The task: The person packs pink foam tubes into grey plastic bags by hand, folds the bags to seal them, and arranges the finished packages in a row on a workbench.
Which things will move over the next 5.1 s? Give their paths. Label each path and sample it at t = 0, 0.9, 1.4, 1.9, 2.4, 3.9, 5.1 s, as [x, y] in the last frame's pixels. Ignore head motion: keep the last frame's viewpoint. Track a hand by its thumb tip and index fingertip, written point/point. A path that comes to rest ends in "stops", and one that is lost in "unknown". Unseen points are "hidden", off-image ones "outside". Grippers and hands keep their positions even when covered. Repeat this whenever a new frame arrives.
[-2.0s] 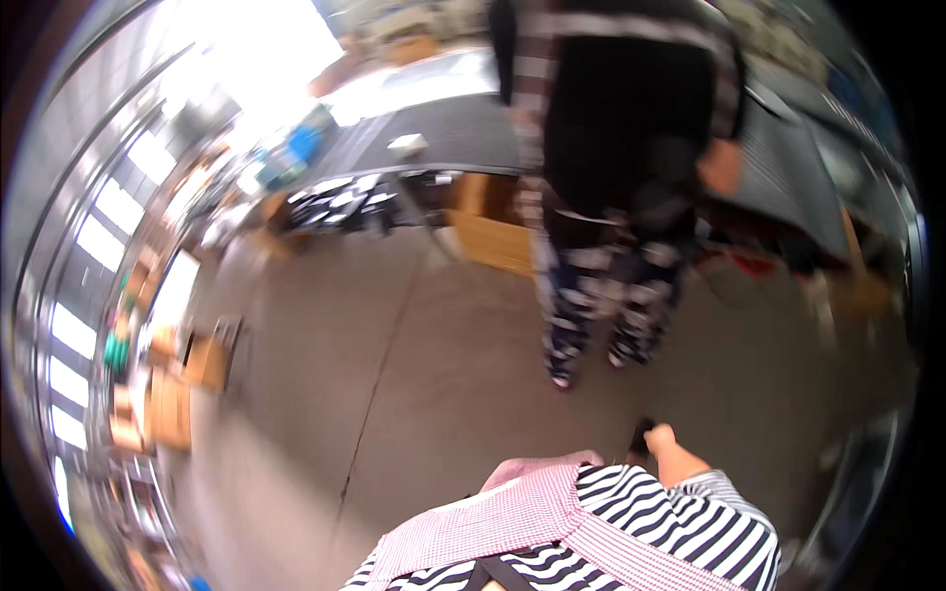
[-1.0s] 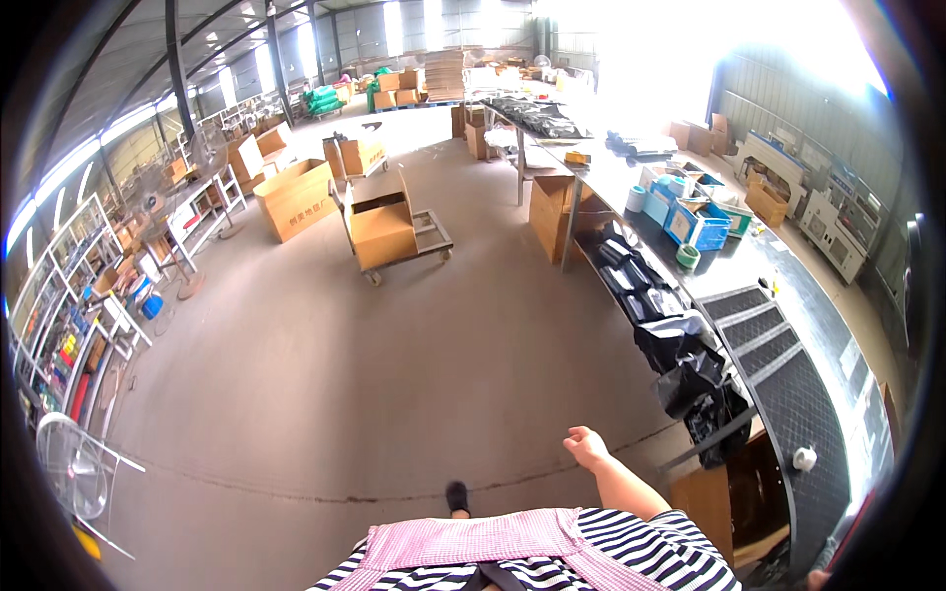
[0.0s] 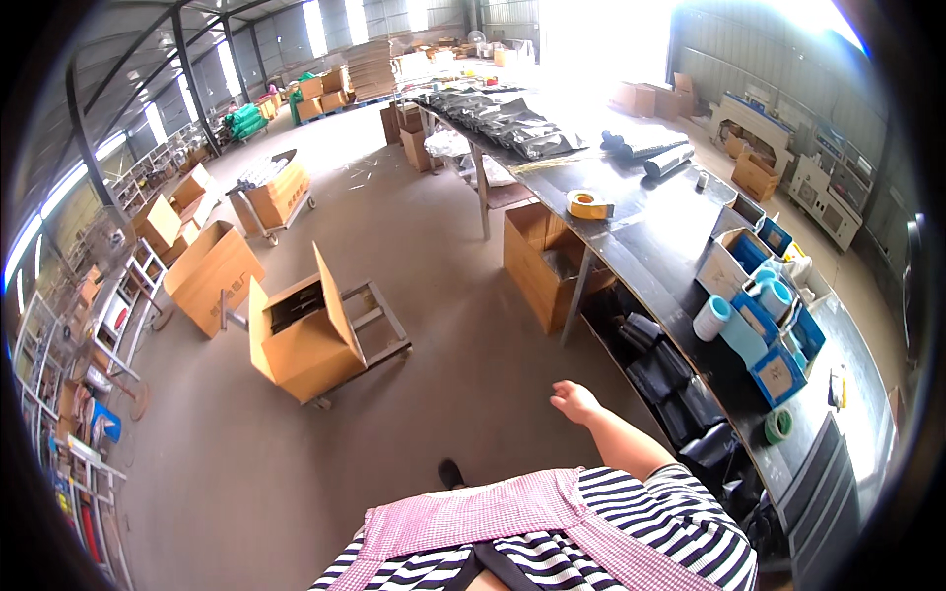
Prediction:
yellow tape dispenser with tape roll: [590, 205] [585, 199] [642, 237] stops
grey plastic package: hidden [548, 139] [548, 139] [554, 140] [563, 135] [606, 183] [606, 183]
grey plastic package: hidden [527, 127] [527, 127] [538, 132] [539, 137] [588, 166] [592, 183]
grey plastic package: hidden [515, 120] [515, 120] [515, 120] [515, 120] [548, 142] [556, 142]
grey plastic package: hidden hidden hidden [508, 116] [508, 116] [508, 116] [524, 131]
left hand: [381, 540]/[376, 539] [407, 293]/[409, 294] [437, 197]/[440, 195] [528, 152]/[536, 147] [528, 157]/[537, 144] [539, 160]/[553, 150] [515, 153]/[520, 138]
right hand: [552, 401]/[556, 388] [561, 212]/[577, 195] [624, 250]/[641, 237] [534, 152]/[557, 156] [556, 146]/[568, 152] [566, 182]/[579, 172] [544, 160]/[556, 152]

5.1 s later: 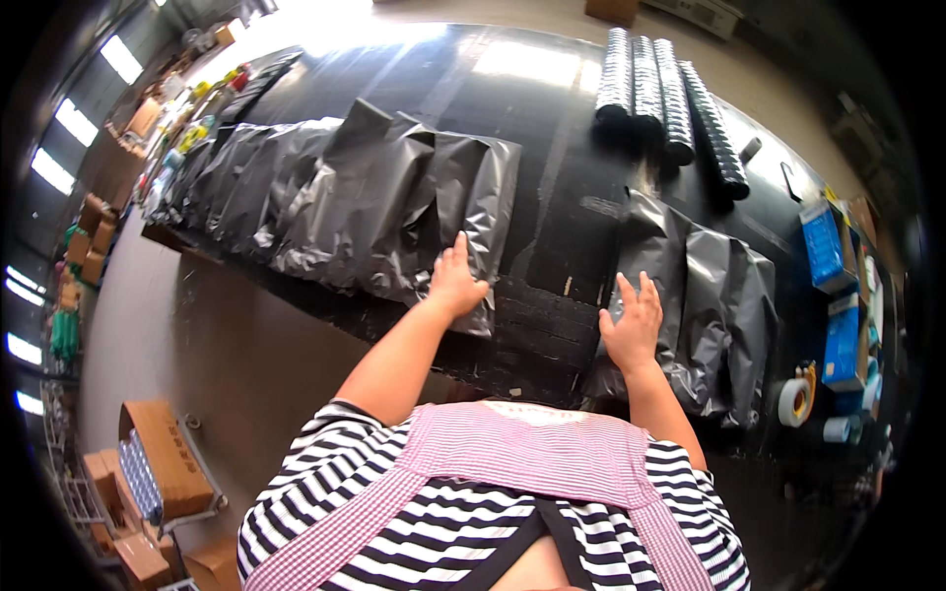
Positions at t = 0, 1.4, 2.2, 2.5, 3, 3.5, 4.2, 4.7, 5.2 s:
grey plastic package: [473, 225] [586, 258] stops
grey plastic package: [411, 207] [497, 232] [492, 242] [511, 239] [505, 231] [505, 239] stops
grey plastic package: [350, 188] [413, 214] [424, 220] stops
grey plastic package: [300, 199] [300, 199] [332, 192] [374, 200] [391, 213] [406, 201] stops
grey plastic package: hidden [253, 192] [253, 192] [253, 192] [290, 176] [290, 188] [333, 193] [382, 195] [382, 195]
grey plastic package: hidden hidden hidden [271, 190] [271, 190] [271, 190] [298, 196] [312, 204] [312, 204]
grey plastic package: hidden hidden hidden hidden hidden [255, 193] [255, 193] [288, 193] [283, 197]
left hand: [483, 286]/[458, 232] [470, 273]/[465, 246] [364, 237]/[345, 204] [380, 254]/[366, 212] [328, 241]/[317, 200] [350, 236]/[349, 213] [328, 234]/[325, 205] [314, 224]/[321, 188] [298, 221]/[292, 188]
right hand: [606, 314]/[621, 279] [479, 315]/[486, 269] [490, 325]/[493, 279] [533, 325]/[537, 278] [456, 307]/[451, 263] [348, 256]/[338, 221] [344, 276]/[351, 257] [354, 273]/[367, 256] [356, 274]/[364, 257]

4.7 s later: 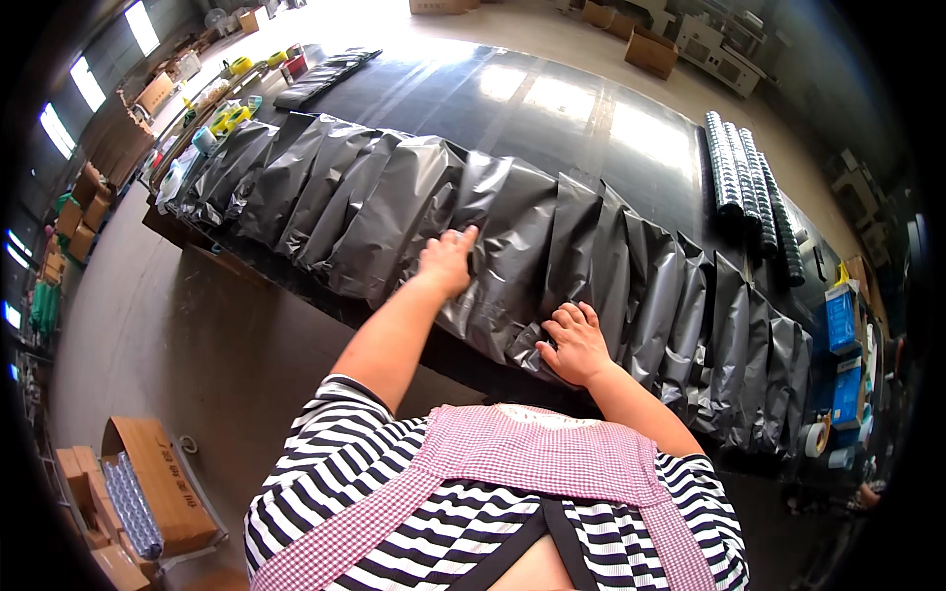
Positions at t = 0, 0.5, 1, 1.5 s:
grey plastic package: [393, 214] [410, 215] [419, 225] [419, 225]
grey plastic package: [349, 199] [349, 199] [370, 205] [383, 213]
left hand: [458, 272]/[469, 228] [425, 261]/[420, 218] [377, 246]/[366, 205] [356, 243]/[354, 212]

